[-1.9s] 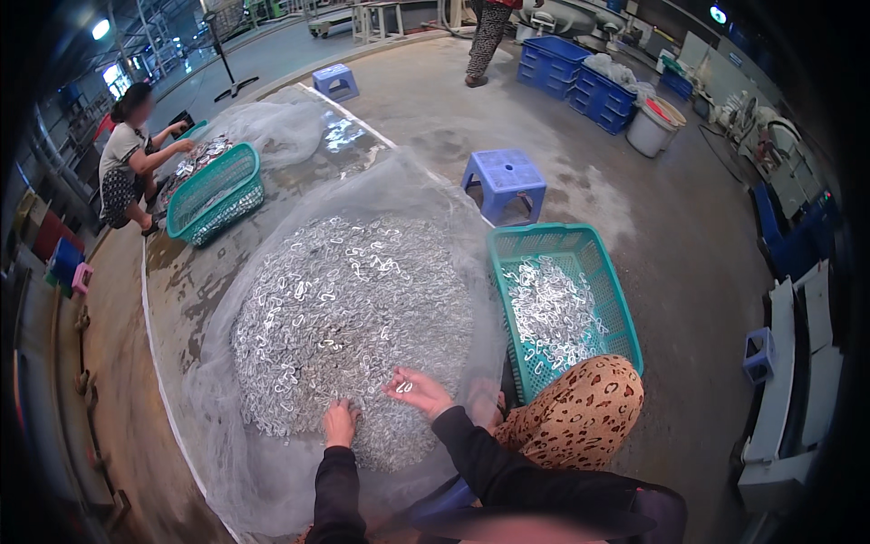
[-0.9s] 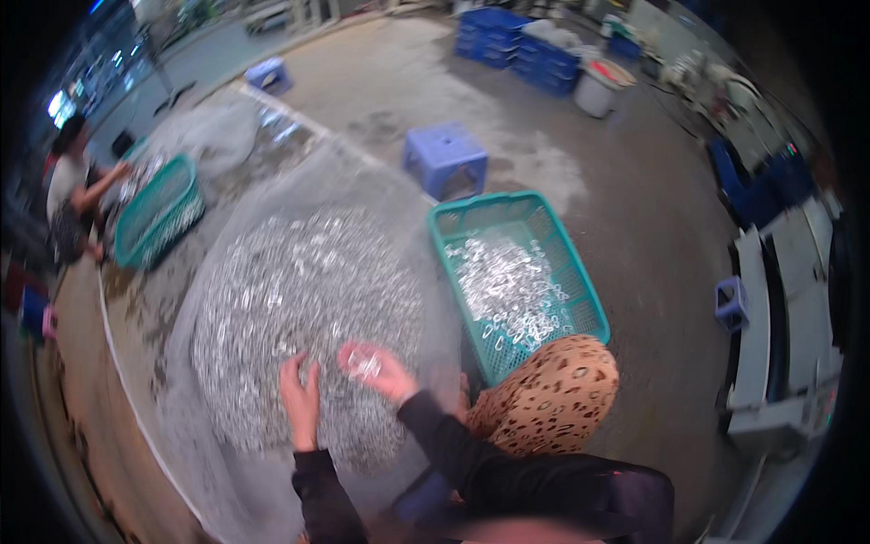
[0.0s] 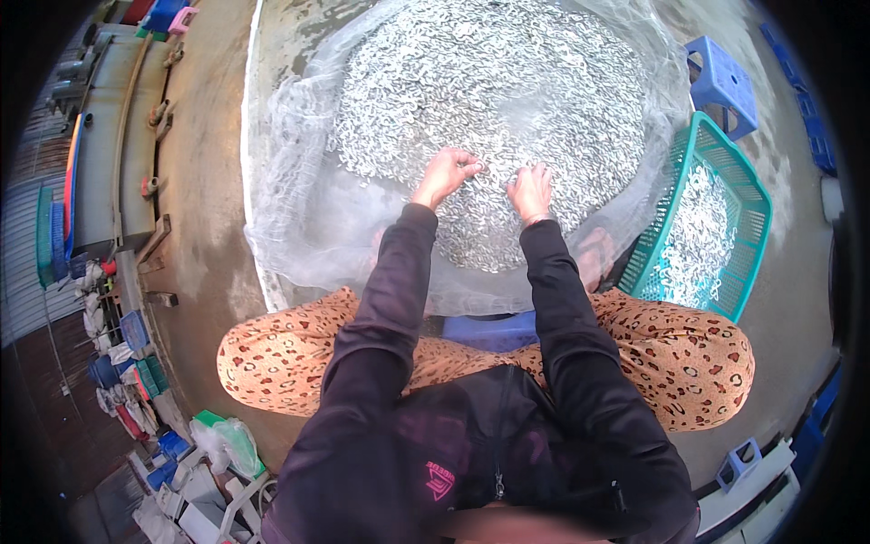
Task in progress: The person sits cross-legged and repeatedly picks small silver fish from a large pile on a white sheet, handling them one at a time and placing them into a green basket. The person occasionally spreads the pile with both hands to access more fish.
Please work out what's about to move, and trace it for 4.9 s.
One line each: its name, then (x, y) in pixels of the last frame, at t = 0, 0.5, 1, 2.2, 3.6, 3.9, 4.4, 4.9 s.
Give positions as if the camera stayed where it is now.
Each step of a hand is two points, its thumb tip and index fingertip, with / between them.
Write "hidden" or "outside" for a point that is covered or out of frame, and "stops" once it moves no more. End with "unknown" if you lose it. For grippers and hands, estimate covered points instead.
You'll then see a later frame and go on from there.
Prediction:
left hand: (477, 167)/(475, 163) (436, 143)/(453, 148) (478, 176)/(465, 177) (462, 152)/(465, 144) (501, 178)/(499, 171) (479, 167)/(479, 161) (501, 181)/(493, 179) (509, 193)/(498, 189)
right hand: (510, 179)/(519, 166) (510, 173)/(509, 169) (498, 176)/(498, 170) (523, 164)/(508, 157) (554, 153)/(544, 142) (513, 174)/(512, 174) (511, 174)/(511, 176) (550, 151)/(538, 130)

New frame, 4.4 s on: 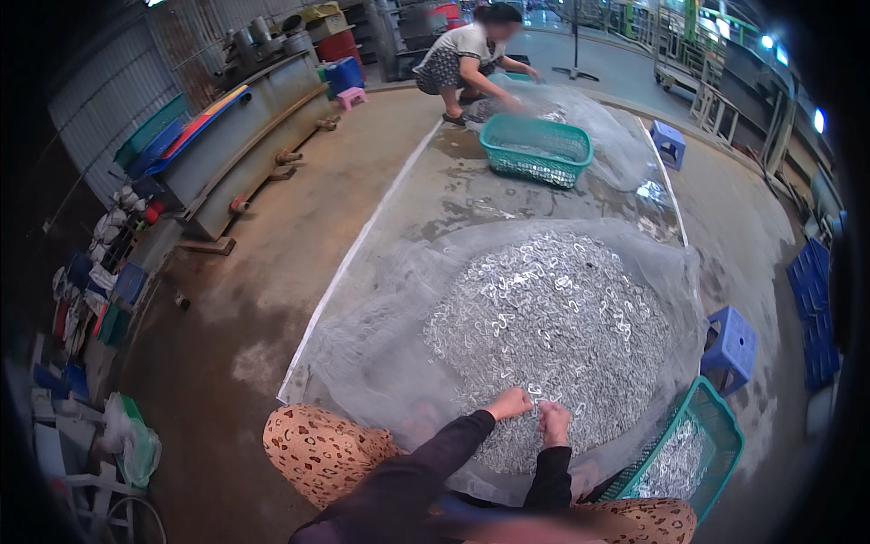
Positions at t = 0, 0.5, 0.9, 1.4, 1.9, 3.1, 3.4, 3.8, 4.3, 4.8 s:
handful of small silver hook-shaped pieces: (567, 413) (565, 410) (578, 408) (598, 415) (582, 409) hidden hidden hidden hidden hidden
few small silver hook-shaped pieces: hidden hidden hidden hidden hidden (533, 379) (518, 376) (521, 372) (524, 366) (527, 361)
left hand: (531, 407)/(525, 403) (534, 418)/(525, 412) (531, 394)/(516, 392) (538, 416)/(536, 413) (564, 386)/(562, 375) (538, 374)/(542, 370) (515, 354)/(524, 368) (539, 391)/(538, 386) (538, 377)/(531, 387) (533, 349)/(537, 353)
right hand: (541, 404)/(539, 406) (582, 396)/(579, 377) (600, 397)/(587, 376) (620, 406)/(610, 383) (600, 396)/(582, 379) (556, 403)/(563, 390) (531, 411)/(536, 404) (539, 426)/(539, 420) (537, 416)/(549, 405) (547, 411)/(548, 407)

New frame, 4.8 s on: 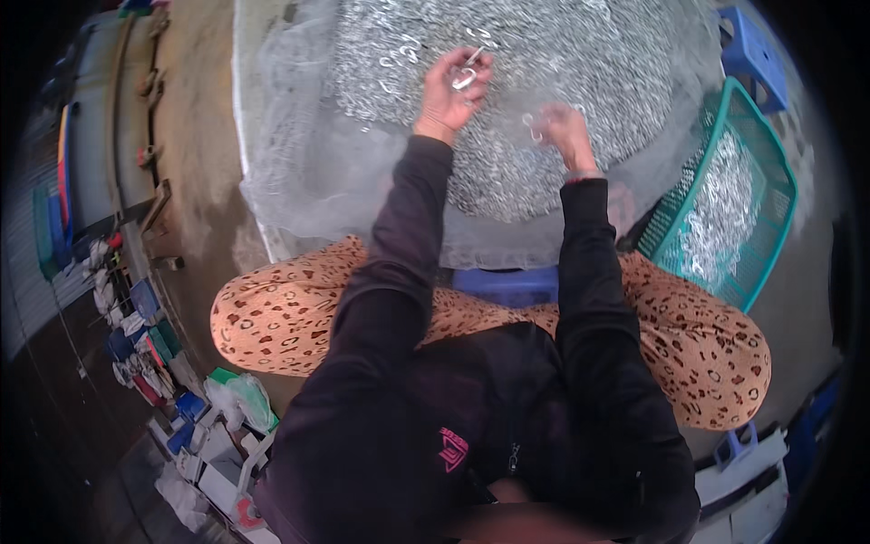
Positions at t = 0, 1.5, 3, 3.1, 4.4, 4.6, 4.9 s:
handful of small silver hook-shaped pieces: hidden hidden (593, 124) (594, 123) (541, 112) (556, 112) (568, 114)
left hand: (463, 57)/(474, 60) (521, 79)/(513, 76) (511, 114)/(502, 112) (511, 114)/(503, 113) (559, 79)/(553, 92) (601, 87)/(588, 85) (579, 79)/(579, 71)
right hand: (537, 127)/(537, 121) (566, 128)/(577, 117) (602, 98)/(592, 80) (602, 97)/(591, 79) (576, 90)/(543, 75) (592, 92)/(560, 74) (596, 91)/(561, 68)

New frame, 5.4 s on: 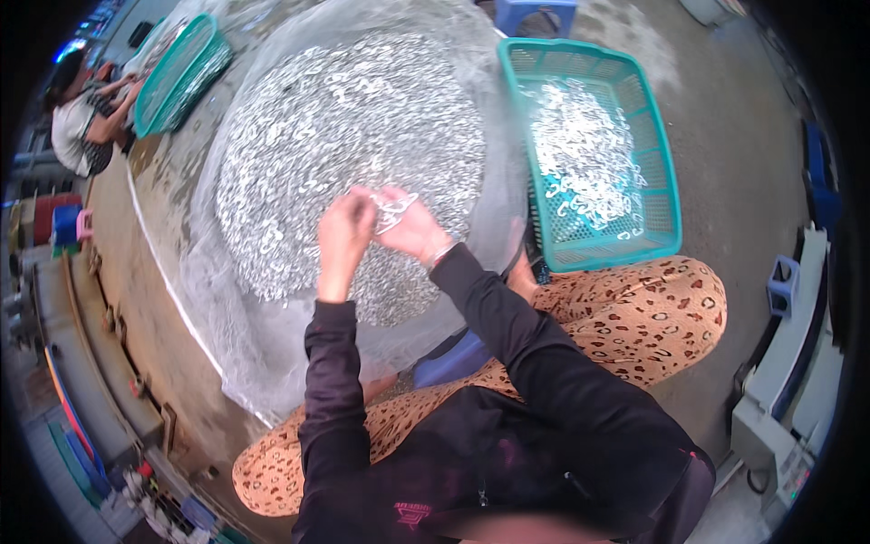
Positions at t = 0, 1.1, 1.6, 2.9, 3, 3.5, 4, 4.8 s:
left hand: (370, 206)/(366, 202) (321, 244)/(313, 231) (315, 257)/(301, 251) (348, 233)/(349, 219) (344, 236)/(347, 220) (332, 264)/(333, 255) (373, 241)/(365, 231) (341, 254)/(343, 242)
right hand: (388, 188)/(358, 187) (548, 132)/(549, 129) (556, 97)/(563, 105) (386, 198)/(378, 201) (391, 186)/(383, 189) (388, 239)/(391, 229) (389, 239)/(394, 235) (389, 236)/(380, 209)

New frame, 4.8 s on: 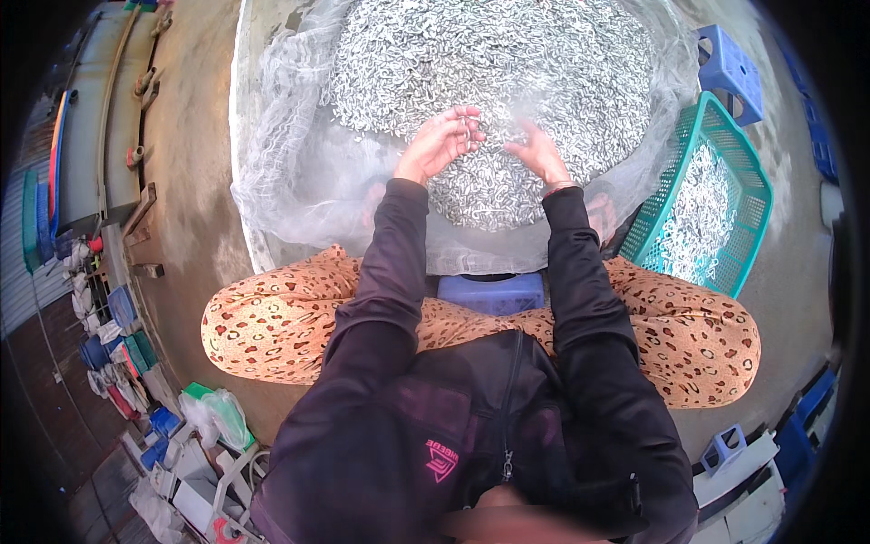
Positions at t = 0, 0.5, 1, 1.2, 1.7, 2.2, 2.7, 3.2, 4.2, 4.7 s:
handful of small silver hook-shaped pieces: hidden hidden (516, 135) (519, 127) (525, 135) (475, 121) (496, 116) (515, 111) (522, 121) (514, 112)
left hand: (466, 127)/(475, 119) (489, 214)/(476, 209) (473, 142)/(460, 152) (481, 141)/(466, 146) (489, 133)/(487, 121) (468, 134)/(460, 138) (484, 106)/(476, 99) (503, 114)/(495, 114) (512, 126)/(501, 121) (506, 120)/(495, 117)
right hand: (505, 146)/(512, 119) (499, 132)/(503, 135) (515, 130)/(511, 138) (519, 130)/(517, 132) (533, 101)/(498, 115) (480, 124)/(476, 117) (524, 90)/(521, 85) (519, 112)/(525, 106) (530, 114)/(533, 108) (526, 107)/(532, 102)

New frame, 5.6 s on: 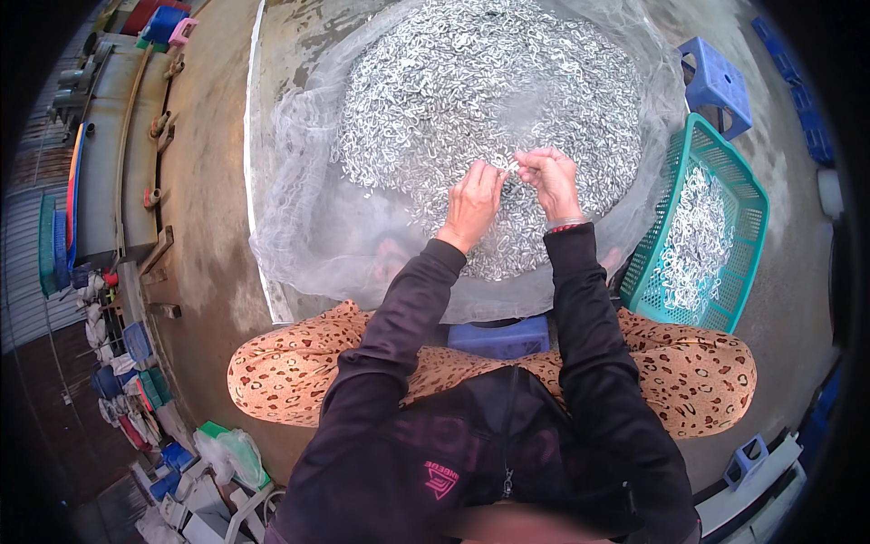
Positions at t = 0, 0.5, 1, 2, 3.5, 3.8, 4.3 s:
handful of small silver hook-shaped pieces: (515, 167) (542, 178) (504, 162) (508, 167) (570, 186) (570, 182) (565, 179)
left hand: (503, 177)/(497, 178) (480, 169)/(480, 163) (486, 170)/(481, 167) (488, 174)/(476, 172) (470, 180)/(473, 183) (506, 237)/(495, 227) (470, 190)/(473, 184)
right hand: (522, 154)/(531, 153) (560, 140)/(511, 146) (513, 161)/(506, 156) (514, 162)/(512, 165) (571, 162)/(561, 150) (589, 162)/(558, 139) (568, 153)/(555, 153)

